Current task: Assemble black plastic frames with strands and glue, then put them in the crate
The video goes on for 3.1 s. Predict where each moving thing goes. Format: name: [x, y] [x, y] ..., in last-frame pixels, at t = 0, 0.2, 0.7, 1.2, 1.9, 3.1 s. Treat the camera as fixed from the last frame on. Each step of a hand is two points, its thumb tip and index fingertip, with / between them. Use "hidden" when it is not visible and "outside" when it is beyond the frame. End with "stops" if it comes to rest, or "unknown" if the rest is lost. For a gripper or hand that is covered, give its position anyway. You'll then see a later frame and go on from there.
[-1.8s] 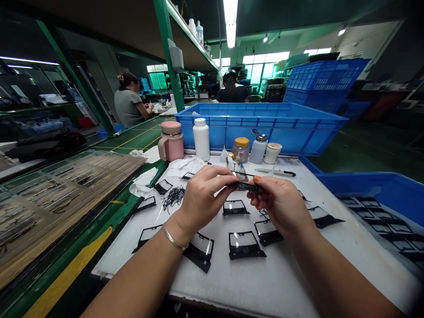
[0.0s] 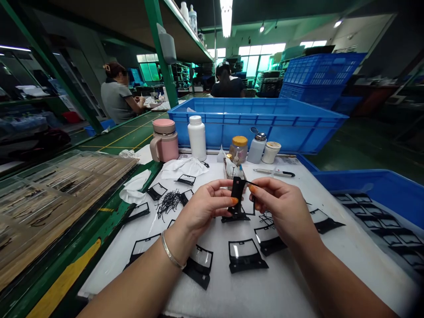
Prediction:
black plastic frame with clear window: [240, 196] [239, 202] [235, 185] [239, 184] [242, 190] [231, 181]
left hand: [240, 200]/[238, 184] [245, 203]/[243, 189] [230, 183]/[228, 183] [234, 187]/[231, 184] [243, 200]/[241, 198] [229, 189]/[227, 188]
right hand: [248, 185]/[247, 188] [247, 189]/[246, 190] [248, 186]/[242, 184] [240, 195]/[238, 189] [243, 196]/[243, 199] [262, 182]/[262, 181]

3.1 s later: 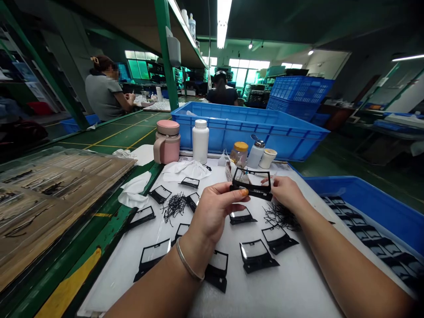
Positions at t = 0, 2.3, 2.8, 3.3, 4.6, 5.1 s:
black plastic frame with clear window: [252, 184] [258, 191] [258, 191] [259, 195] [257, 210] [257, 210]
small translucent glue bottle with nozzle: hidden hidden hidden hidden [281, 190] [268, 200]
left hand: [251, 191]/[247, 190] [256, 196]/[255, 195] [256, 196]/[255, 195] [258, 201]/[256, 200] [267, 178]/[271, 167] [233, 202]/[226, 200]

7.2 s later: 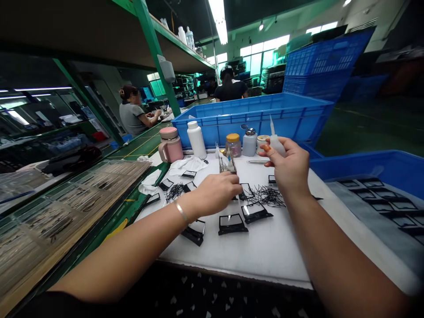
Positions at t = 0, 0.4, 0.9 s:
black plastic frame with clear window: [246, 191] [248, 192] [232, 159]
small translucent glue bottle with nozzle: [276, 144] [277, 144] [264, 152]
left hand: [232, 192]/[234, 197] [242, 193]/[240, 197] [226, 161]/[224, 163]
right hand: [264, 145]/[265, 140] [265, 145]/[266, 140] [250, 151]/[251, 154]

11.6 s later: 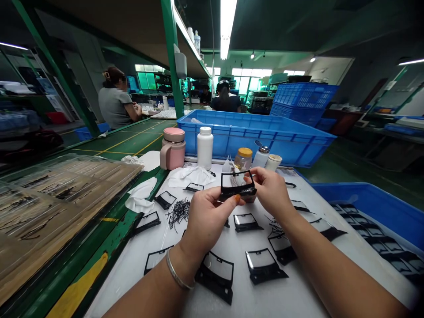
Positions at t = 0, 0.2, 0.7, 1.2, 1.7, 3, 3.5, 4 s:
black plastic frame with clear window: [238, 185] [241, 187] [245, 190] [250, 194] [250, 197] [236, 186] [230, 181] [243, 189]
thin metal pick: hidden hidden [297, 176] [279, 188] [276, 186] [301, 169] [250, 175] hidden
left hand: [241, 196]/[245, 198] [245, 199]/[249, 202] [247, 202]/[250, 208] [254, 207]/[257, 212] [253, 208]/[257, 216] [238, 194]/[239, 201] [235, 191]/[236, 198] [246, 201]/[247, 210]
right hand: [246, 177]/[246, 178] [246, 177]/[244, 179] [324, 162]/[317, 165] [297, 179]/[290, 179] [295, 176]/[288, 177] [319, 160]/[315, 164] [254, 173]/[251, 179] [263, 175]/[261, 175]

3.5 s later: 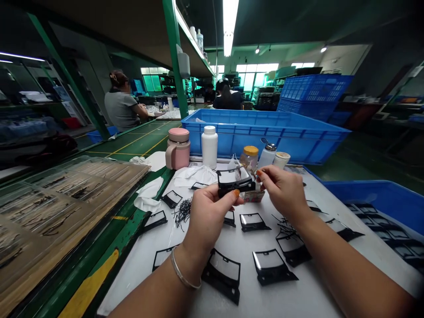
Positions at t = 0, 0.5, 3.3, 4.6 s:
black plastic frame with clear window: [235, 180] [248, 188] outside hidden
left hand: [240, 190]/[241, 198] [251, 200]/[253, 209] unknown
right hand: [260, 172]/[257, 177] [269, 173]/[267, 174] outside [419, 242]/[409, 233]

